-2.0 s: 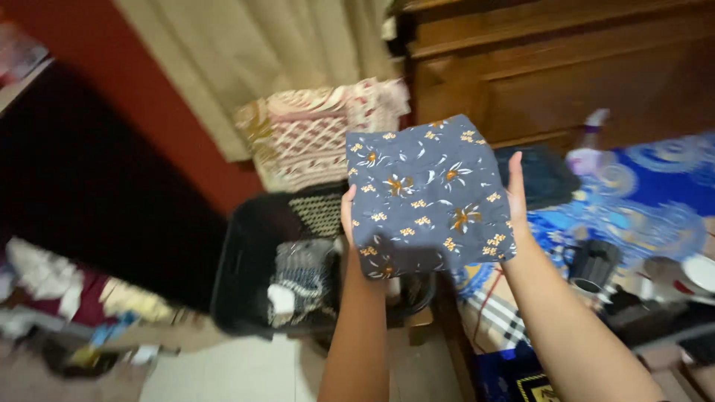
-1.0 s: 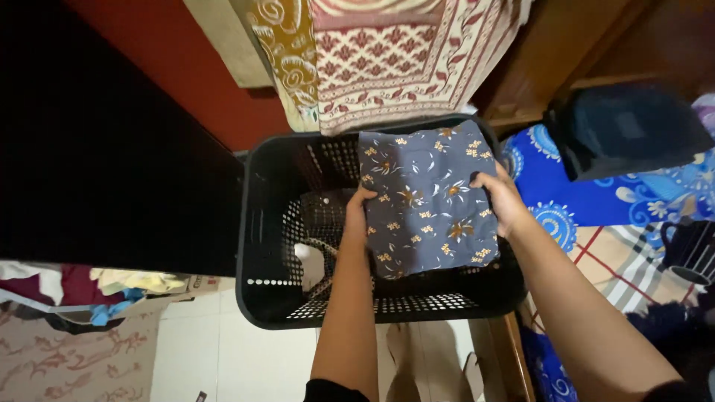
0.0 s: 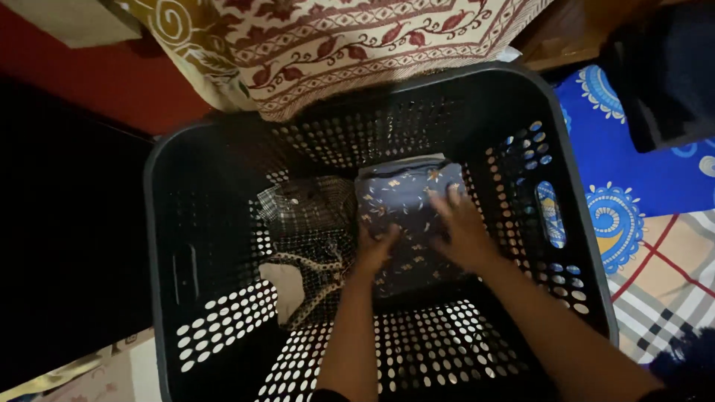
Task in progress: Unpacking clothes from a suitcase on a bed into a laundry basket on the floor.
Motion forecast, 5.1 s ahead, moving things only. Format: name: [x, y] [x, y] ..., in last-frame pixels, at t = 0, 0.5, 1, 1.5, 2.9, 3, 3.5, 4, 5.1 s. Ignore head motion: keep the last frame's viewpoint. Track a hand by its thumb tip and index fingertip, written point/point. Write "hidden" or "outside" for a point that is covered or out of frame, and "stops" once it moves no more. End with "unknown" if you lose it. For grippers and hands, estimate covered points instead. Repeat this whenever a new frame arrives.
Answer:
folded blue-grey floral garment: [416, 226] [414, 216] [415, 226] [414, 304] [414, 304] [414, 304] hidden hidden hidden
left hand: [396, 226]/[372, 212] [387, 207]/[368, 207] [422, 229]/[404, 208] [649, 374]/[624, 284] unknown
right hand: [436, 233]/[439, 188] [426, 238]/[417, 192] [423, 256]/[421, 203] [545, 316]/[511, 250] unknown

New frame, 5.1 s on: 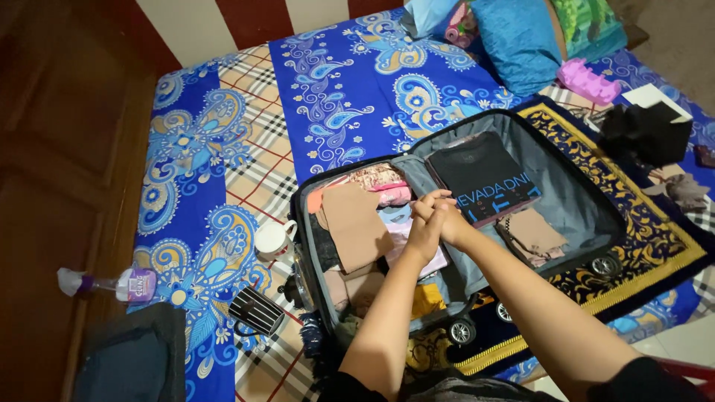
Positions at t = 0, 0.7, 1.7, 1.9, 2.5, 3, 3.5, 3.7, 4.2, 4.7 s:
black T-shirt with blue lettering: [483, 179] [483, 179] [483, 179] [483, 179] [475, 163] stops
left hand: [444, 205]/[450, 194] [446, 212]/[452, 203] [462, 206]/[458, 205] [466, 217]/[463, 218] [475, 215]/[468, 214] [469, 210]/[469, 208] [472, 229]/[467, 207] [478, 231]/[467, 203] [458, 217]/[453, 217] [444, 172]/[472, 162]
right hand: [415, 205]/[416, 219] [418, 214]/[419, 223] [488, 199]/[485, 197] [491, 199]/[486, 194] [482, 204]/[480, 199] [481, 202]/[478, 198] [469, 207]/[467, 203] [470, 203]/[467, 204] [476, 182]/[475, 183] [485, 162]/[487, 160]

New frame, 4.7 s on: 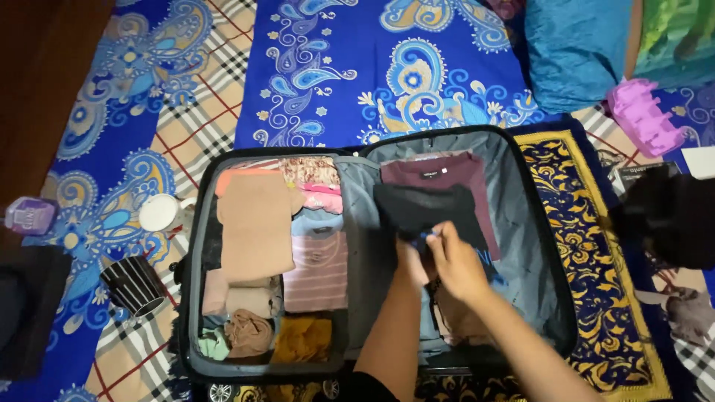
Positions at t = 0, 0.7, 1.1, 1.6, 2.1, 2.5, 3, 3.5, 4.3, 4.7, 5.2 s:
black T-shirt with blue lettering: [432, 218] [371, 212] [313, 222] [139, 303] outside outside outside outside outside outside outside
left hand: [393, 216]/[434, 214] [279, 199]/[313, 176] [122, 261]/[138, 222] outside outside outside outside outside outside outside outside
right hand: [431, 237]/[437, 232] [411, 182]/[387, 192] [314, 197]/[298, 211] [27, 320]/[19, 322] outside outside outside outside outside outside outside

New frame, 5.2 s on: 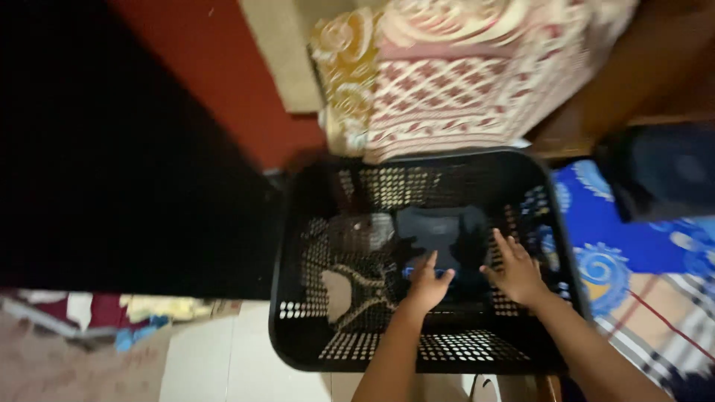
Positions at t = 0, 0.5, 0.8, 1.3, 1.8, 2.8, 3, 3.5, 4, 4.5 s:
black plastic laundry basket: [425, 266] [425, 266] [425, 266] [425, 266] [425, 266] [425, 266] [425, 266] [425, 266] [409, 293] [433, 298]
left hand: [452, 272]/[433, 251] [514, 299]/[501, 269] [526, 322]/[513, 287] [542, 338]/[530, 301] [547, 342]/[531, 305] [466, 304]/[447, 277] [414, 287]/[400, 261] [263, 274]/[236, 236] [261, 261]/[251, 258] [270, 258]/[267, 267]
right hand: [482, 266]/[502, 226] [512, 312]/[531, 267] [534, 327]/[566, 287] [547, 337]/[574, 302] [551, 337]/[575, 305] [486, 321]/[497, 279] [460, 299]/[480, 256] [483, 278]/[491, 238] [532, 277]/[551, 271] [611, 273]/[629, 271]

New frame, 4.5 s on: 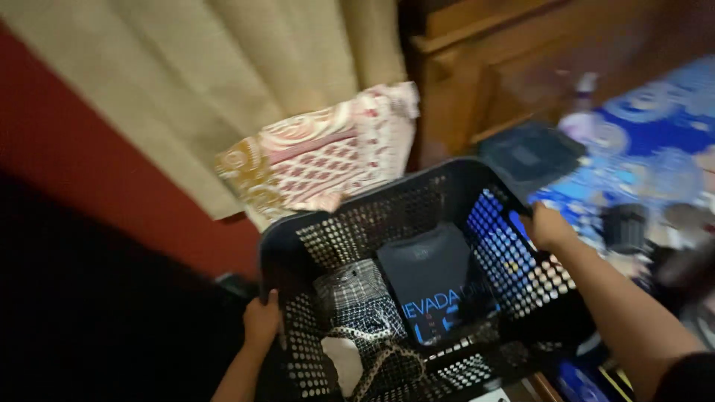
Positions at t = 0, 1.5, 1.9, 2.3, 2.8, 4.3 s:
black plastic laundry basket: [416, 290] [624, 241] [643, 228] [657, 226] [665, 219] [706, 223]
left hand: [274, 290]/[273, 301] [446, 234]/[445, 251] [467, 224]/[471, 247] [491, 223]/[502, 251] [507, 216]/[514, 238] [551, 208]/[537, 222]
right hand: [520, 218]/[532, 213] [683, 184]/[694, 181] [712, 182]/outside outside outside [653, 224]/[696, 186]

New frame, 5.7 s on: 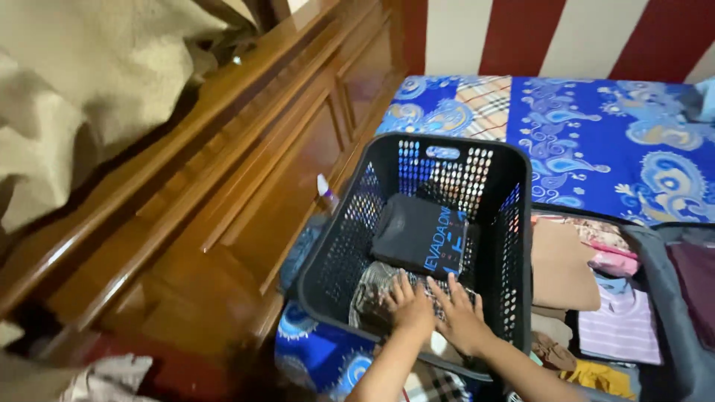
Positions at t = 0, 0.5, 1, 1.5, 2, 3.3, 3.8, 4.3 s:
left hand: [430, 299]/[418, 279] [456, 304]/[437, 279] [480, 320]/[457, 274] [472, 306]/[464, 279] [497, 279]/[496, 263] [710, 301]/[690, 310] outside/[699, 318] [707, 334]/[691, 338]
right hand: [432, 322]/[431, 283] [446, 322]/[460, 287] [456, 318]/[457, 285] [465, 312]/[463, 289] [487, 299]/[492, 278] outside outside outside

